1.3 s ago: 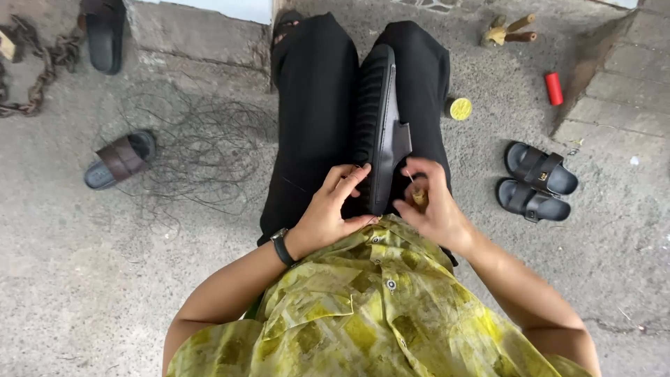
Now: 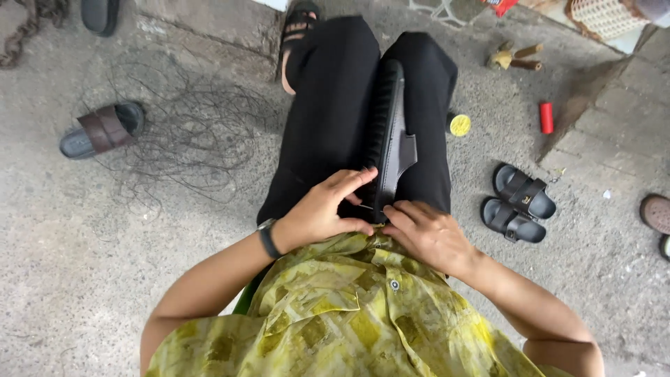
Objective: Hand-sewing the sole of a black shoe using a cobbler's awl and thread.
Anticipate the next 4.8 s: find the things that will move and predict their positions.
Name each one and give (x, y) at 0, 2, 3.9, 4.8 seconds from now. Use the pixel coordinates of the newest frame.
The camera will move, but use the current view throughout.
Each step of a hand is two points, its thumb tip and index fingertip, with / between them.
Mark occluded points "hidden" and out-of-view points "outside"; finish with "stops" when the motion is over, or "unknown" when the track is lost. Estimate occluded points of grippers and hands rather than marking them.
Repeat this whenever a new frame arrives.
black slide sandal with ridged sole: (388, 138) (376, 140) (405, 140) (397, 130)
wooden-handled cobbler's awl: (389, 215) hidden (434, 216) (404, 212)
left hand: (374, 234)/(375, 168) (343, 218)/(346, 191) (364, 210)/(375, 168) (386, 218)/(384, 177)
right hand: (386, 226)/(383, 211) (411, 232)/(409, 211) (452, 229)/(436, 210) (412, 218)/(395, 206)

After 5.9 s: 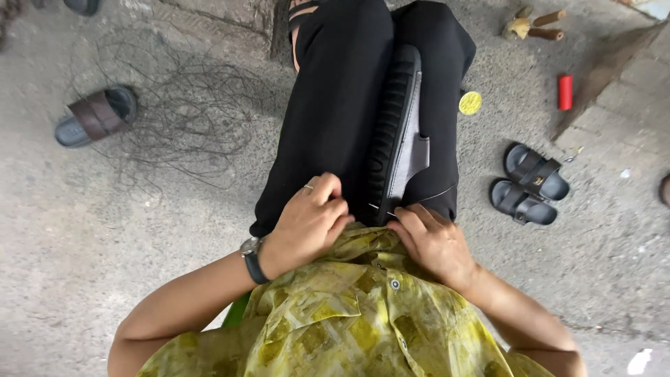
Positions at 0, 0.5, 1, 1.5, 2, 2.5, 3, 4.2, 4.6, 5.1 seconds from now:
black slide sandal with ridged sole: (399, 136) (401, 139) (402, 134) (404, 137) (403, 134) (407, 113) (395, 127) stops
wooden-handled cobbler's awl: (398, 217) (401, 216) (431, 219) (432, 239) (433, 237) (434, 235) (408, 203) hidden (394, 206) (398, 203)
dark sewing thread: (358, 210) (364, 206) (308, 194) (390, 229) (418, 224) (381, 189) (361, 176) (313, 147) (313, 147) (372, 199)
left hand: (354, 220)/(342, 218) (367, 223)/(367, 198) (398, 231)/(394, 230) (400, 239)/(385, 243) (386, 232)/(376, 179) (376, 170)/(385, 194) (363, 162)/(372, 124) (384, 219)/(386, 159) (381, 218)/(377, 177) (375, 214)/(374, 193)
right hand: (391, 223)/(396, 213) (400, 224)/(395, 209) (408, 242)/(415, 211) (398, 249)/(396, 231) (580, 229)/(611, 224) (411, 234)/(403, 226) (419, 212)/(397, 199) (407, 216)/(395, 199) (396, 216)/(393, 200) (406, 213)/(398, 199)

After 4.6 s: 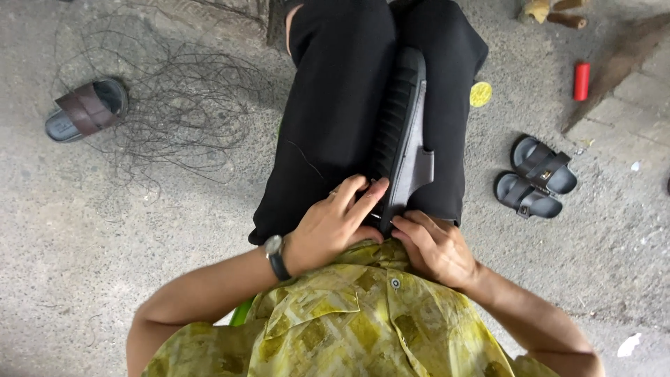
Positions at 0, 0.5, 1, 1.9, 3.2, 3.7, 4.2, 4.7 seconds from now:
wooden-handled cobbler's awl: (396, 223) (400, 223) (412, 227) (437, 229) (399, 215) stops
dark sewing thread: (308, 162) (373, 217) (305, 204) (415, 218) hidden hidden hidden (372, 210)
left hand: (382, 237)/(378, 195) (376, 232)/(375, 209) (394, 244)/(390, 242) (377, 232)/(357, 237) (387, 229)/(393, 165) (380, 234)/(355, 226) (389, 231)/(390, 177) (374, 228)/(374, 202)
right hand: (398, 233)/(394, 217) (408, 233)/(400, 219) (430, 232)/(419, 228) (461, 238)/(449, 212) (402, 225)/(392, 209) (404, 230)/(395, 210) (401, 222)/(391, 205) (401, 223)/(396, 208)

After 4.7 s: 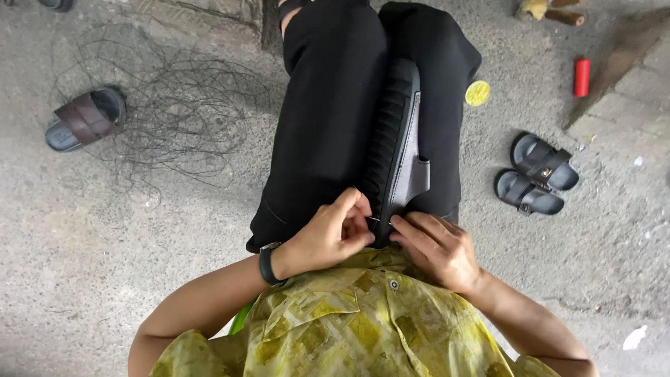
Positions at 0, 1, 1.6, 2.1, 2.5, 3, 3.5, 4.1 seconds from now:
wooden-handled cobbler's awl: (395, 225) (433, 233) (413, 226) (413, 225) (395, 220) (414, 228) (407, 243) (433, 251)
dark sewing thread: (368, 219) (408, 228) (357, 198) (311, 149) (312, 162) (292, 192) (301, 203) (299, 195)
left hand: (371, 238)/(371, 212) (377, 237)/(360, 239) (355, 158)/(354, 135) (382, 236)/(388, 177) (380, 234)/(370, 203) (383, 231)/(382, 207) (383, 246)/(379, 244) (386, 215)/(395, 225)
right hand: (398, 234)/(392, 219) (453, 244)/(440, 212) (424, 233)/(401, 216) (426, 234)/(400, 217) (398, 228)/(392, 215) (422, 235)/(401, 217) (438, 239)/(429, 237) (414, 250)/(407, 235)

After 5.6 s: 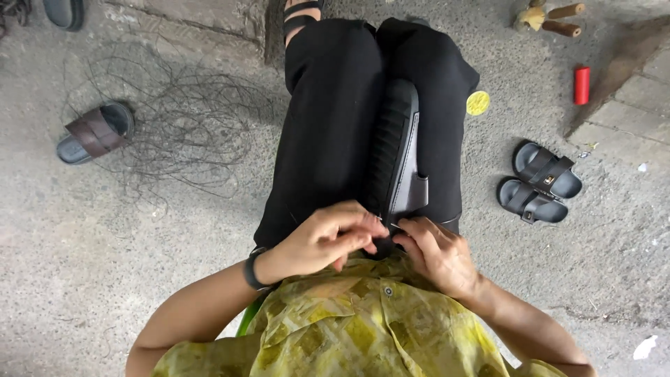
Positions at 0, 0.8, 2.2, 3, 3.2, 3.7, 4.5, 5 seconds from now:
wooden-handled cobbler's awl: (401, 228) (411, 230) (414, 263) (432, 238) (436, 233) (416, 242) (399, 225) (400, 226)
dark sewing thread: (377, 218) hidden (303, 224) (413, 240) (420, 230) (365, 189) hidden hidden
left hand: (371, 239)/(382, 232) (361, 235)/(381, 210) (390, 250)/(397, 247) (379, 259)/(374, 236) (374, 244)/(357, 246) (360, 136)/(362, 156) (386, 249)/(394, 172) (382, 245)/(392, 176)
right hand: (400, 237)/(402, 222) (426, 239)/(398, 222) (432, 268)/(414, 254) unknown

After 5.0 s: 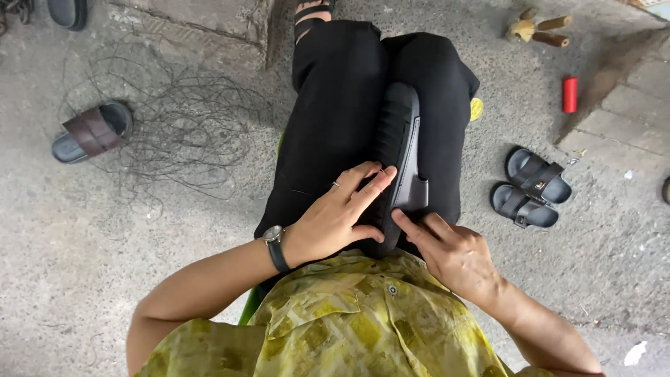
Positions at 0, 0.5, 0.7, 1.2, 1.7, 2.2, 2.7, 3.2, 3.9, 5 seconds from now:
wooden-handled cobbler's awl: (401, 222) (402, 223) (402, 225) (417, 249) (424, 245) (430, 232) (653, 269) (442, 253) (416, 219) hidden
dark sewing thread: hidden (367, 211) (377, 214) (309, 210) (304, 209) (304, 205) (410, 226) (365, 212) (315, 153) (315, 153)
left hand: (383, 239)/(395, 169) (373, 232)/(364, 223) (369, 231)/(378, 218) (387, 230)/(406, 223) (394, 241)/(384, 242) (409, 233)/(407, 232) (378, 243)/(373, 220) (380, 165)/(391, 194) (387, 237)/(398, 168) (383, 239)/(394, 166)
right hand: (414, 237)/(397, 213) (397, 234)/(401, 214) (396, 235)/(401, 216) (456, 250)/(419, 238) (440, 248)/(429, 245) (433, 240)/(431, 236) (657, 254)/(667, 234) (425, 245)/(412, 235) (433, 229)/(406, 211) (411, 230)/(400, 210)

